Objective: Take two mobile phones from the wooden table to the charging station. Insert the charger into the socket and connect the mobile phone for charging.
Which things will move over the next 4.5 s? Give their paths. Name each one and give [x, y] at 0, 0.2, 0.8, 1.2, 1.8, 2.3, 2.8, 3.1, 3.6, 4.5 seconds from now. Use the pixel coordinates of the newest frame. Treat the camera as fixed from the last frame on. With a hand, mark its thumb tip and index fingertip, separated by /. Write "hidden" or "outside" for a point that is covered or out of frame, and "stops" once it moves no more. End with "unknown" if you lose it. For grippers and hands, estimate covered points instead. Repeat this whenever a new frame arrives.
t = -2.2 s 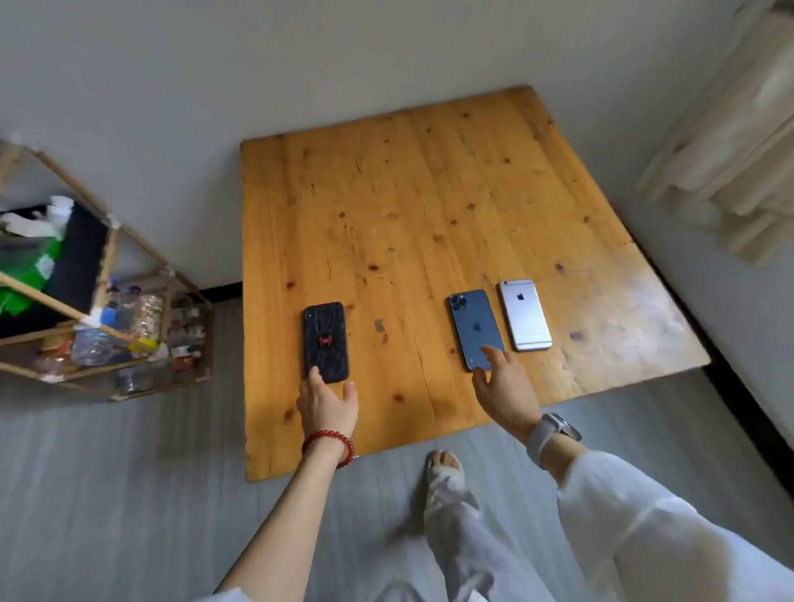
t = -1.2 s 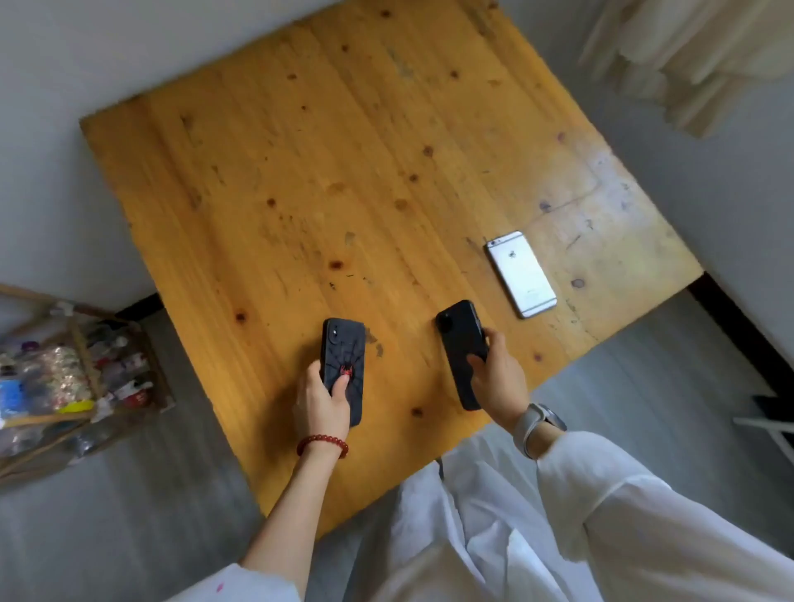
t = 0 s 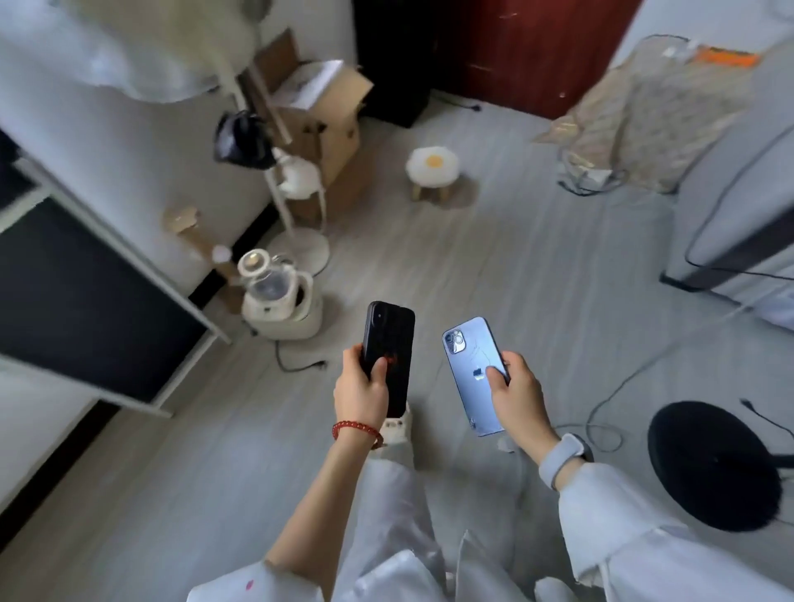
black phone with red spider case: [388, 357] [436, 260] [555, 89] [651, 32] [726, 6] [723, 46] [719, 77] stops
blue phone: [478, 376] [507, 287] [606, 126] [698, 62] [774, 19] [766, 51] [745, 79] stops
plain white charger plug: hidden hidden [675, 53] [675, 53] [675, 53] [675, 53] [675, 53] [675, 53] [675, 53] [736, 37]
white charging cable: hidden hidden hidden hidden hidden hidden [686, 64] [686, 64] [698, 51] [720, 26]
left hand: [379, 359]/[369, 350] [426, 260]/[419, 255] [548, 91]/[542, 89] [645, 33]/[638, 35] [722, 6]/[711, 11] [718, 46]/[710, 49] [715, 77]/[707, 80] [713, 78]/[702, 81] [681, 66]/[672, 68] [721, 28]/[722, 28]
right hand: [491, 369]/[489, 362] [522, 282]/[520, 277] [619, 125]/[621, 127] [710, 57]/[710, 62] [784, 15]/[784, 18] [776, 48]/[774, 51] [753, 78]/[752, 78] [753, 79]/[755, 80] [727, 62]/[721, 65] [734, 32]/[737, 30]

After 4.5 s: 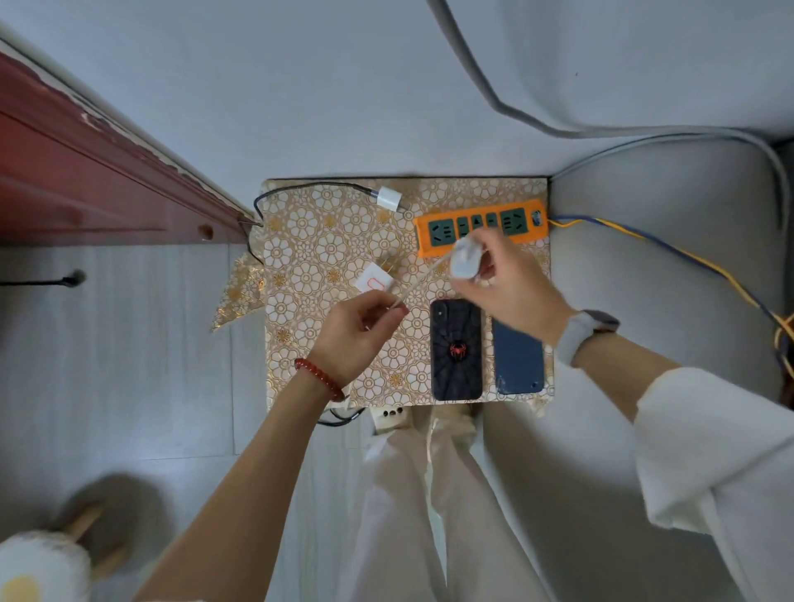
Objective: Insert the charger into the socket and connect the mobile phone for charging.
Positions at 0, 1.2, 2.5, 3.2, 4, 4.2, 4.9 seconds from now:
plain white charger plug: [466, 258] [513, 216] [519, 219] stops
white charging cable: [397, 302] [393, 220] [425, 383] [470, 437] [512, 430] [522, 431] [477, 479]
left hand: [401, 312]/[407, 313] [392, 219]/[403, 220] [407, 350]/[422, 355] [460, 396]/[451, 354] [489, 425]/[493, 419] [490, 424]/[488, 428] [442, 443]/[440, 432]
right hand: [450, 279]/[461, 244] [511, 221]/[509, 196] [444, 453]/[425, 434] [503, 433]/[503, 461] [551, 427]/[528, 431] [570, 426]/[560, 424] [565, 386]/[555, 387]

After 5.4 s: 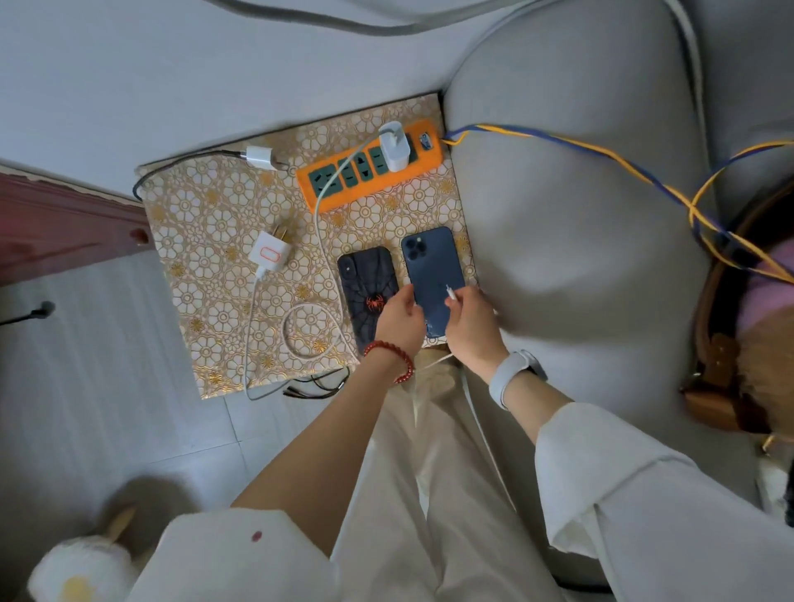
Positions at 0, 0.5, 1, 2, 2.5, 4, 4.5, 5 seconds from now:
blue phone: [435, 278] [430, 298] [392, 289] [381, 288] [389, 292] [447, 290] stops
white charging cable: [347, 345] [336, 338] [302, 347] [293, 357] [295, 357] [304, 340] [345, 307] [470, 311]
left hand: [412, 308]/[424, 295] [411, 300]/[415, 288] [374, 309]/[381, 290] [366, 310]/[370, 288] [370, 315]/[371, 292] [375, 273]/[356, 260] [318, 255]/[331, 260] [364, 285]/[361, 274]
right hand: [457, 299]/[452, 300] [467, 302]/[459, 306] [438, 354]/[429, 354] [426, 348]/[418, 368] [435, 358]/[438, 397] [500, 306]/[488, 284] [386, 324]/[373, 289] [487, 331]/[480, 324]

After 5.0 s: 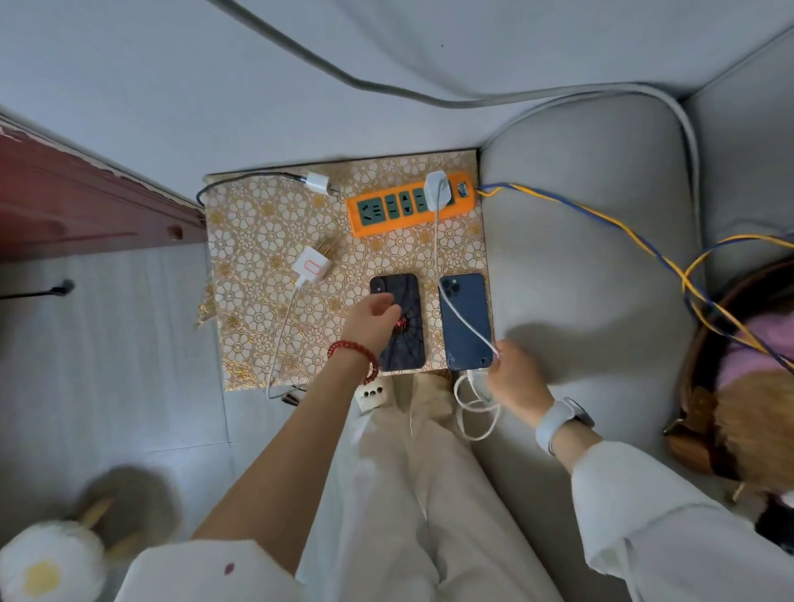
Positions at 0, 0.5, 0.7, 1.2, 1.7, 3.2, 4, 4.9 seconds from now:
white charger plug with red marking: [310, 264] [310, 264] [317, 269] [326, 268] [413, 181] [409, 199] [397, 199] [397, 199]
white charging cable: [484, 341] [408, 373] stops
white charging cable: [273, 360] [283, 330] [288, 316] [302, 274] [324, 269] [307, 203] [322, 366] [316, 368]
left hand: [398, 306]/[394, 295] [312, 298]/[291, 287] [306, 293]/[307, 295] [297, 263]/[305, 269] [312, 276]/[319, 281] [304, 201]/[315, 205] [322, 353]/[327, 351] [244, 301]/[255, 302]
right hand: [498, 360]/[492, 354] [412, 303]/[401, 286] [396, 299]/[383, 279] [327, 288]/[312, 248] [408, 201]/[401, 164] [404, 200]/[403, 181] [397, 359]/[381, 330] [392, 399]/[393, 414]

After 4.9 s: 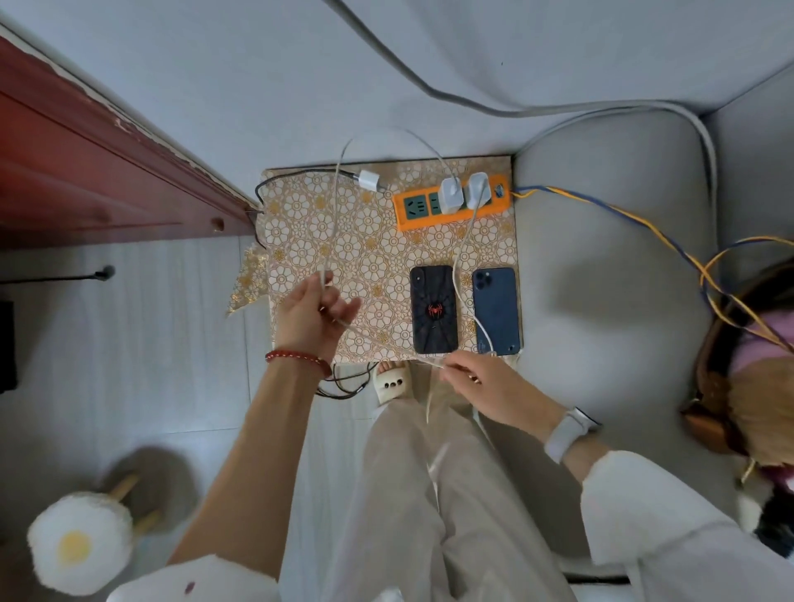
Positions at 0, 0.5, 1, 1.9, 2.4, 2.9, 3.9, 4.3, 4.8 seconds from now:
white charging cable: [372, 340] [418, 333] [426, 347] [433, 332] [437, 361] [419, 322] [412, 412] [372, 322] [368, 329]
left hand: [318, 276]/[331, 275] [405, 339]/[409, 339] [381, 344]/[380, 286] [348, 326]/[362, 330] [420, 365]/[431, 363] [302, 340]/[316, 322] [342, 371]/[353, 362] [404, 322]/[403, 310] [415, 322]/[418, 318]
right hand: [441, 368]/[441, 383] [439, 331]/[427, 343] [445, 359]/[438, 380] [475, 354]/[472, 373] [449, 357]/[445, 370] [534, 314]/[538, 316] [501, 298]/[484, 303] [456, 311]/[446, 322] [464, 317]/[450, 326]

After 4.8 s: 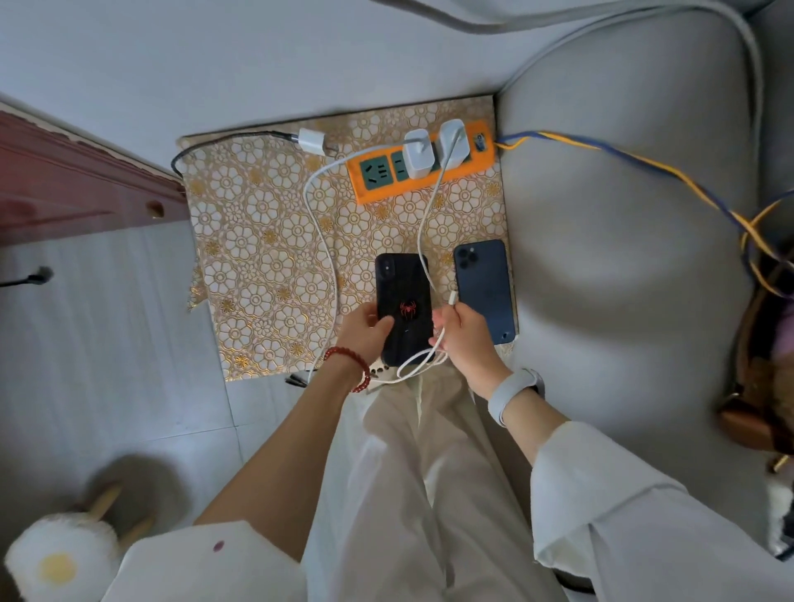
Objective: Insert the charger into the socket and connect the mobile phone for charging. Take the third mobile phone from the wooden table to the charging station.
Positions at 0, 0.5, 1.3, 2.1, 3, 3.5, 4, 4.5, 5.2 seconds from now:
black phone with red spider case: [404, 308] [341, 307] [342, 310] [346, 318] [394, 314] [423, 307] [441, 304] [450, 346] hidden
white charging cable: [422, 360] [422, 360] [422, 360] [422, 360] [467, 334] [501, 304] [518, 293] [520, 277] hidden
white charging cable: [331, 333] [427, 423] [395, 443] [398, 440] [448, 421] [407, 414] [436, 410] [436, 410] hidden
left hand: [388, 317]/[393, 311] [327, 322]/[334, 312] [334, 320]/[345, 309] [341, 327]/[351, 319] [380, 331]/[380, 318] [399, 321]/[400, 306] [432, 321]/[415, 315] [347, 346]/[323, 316] unknown
right hand: [447, 306]/[430, 320] [442, 377]/[439, 390] [394, 348]/[385, 354] [402, 347]/[397, 365] [446, 360]/[448, 387] [513, 311]/[506, 316] [531, 297]/[521, 299] [470, 320]/[464, 279] unknown

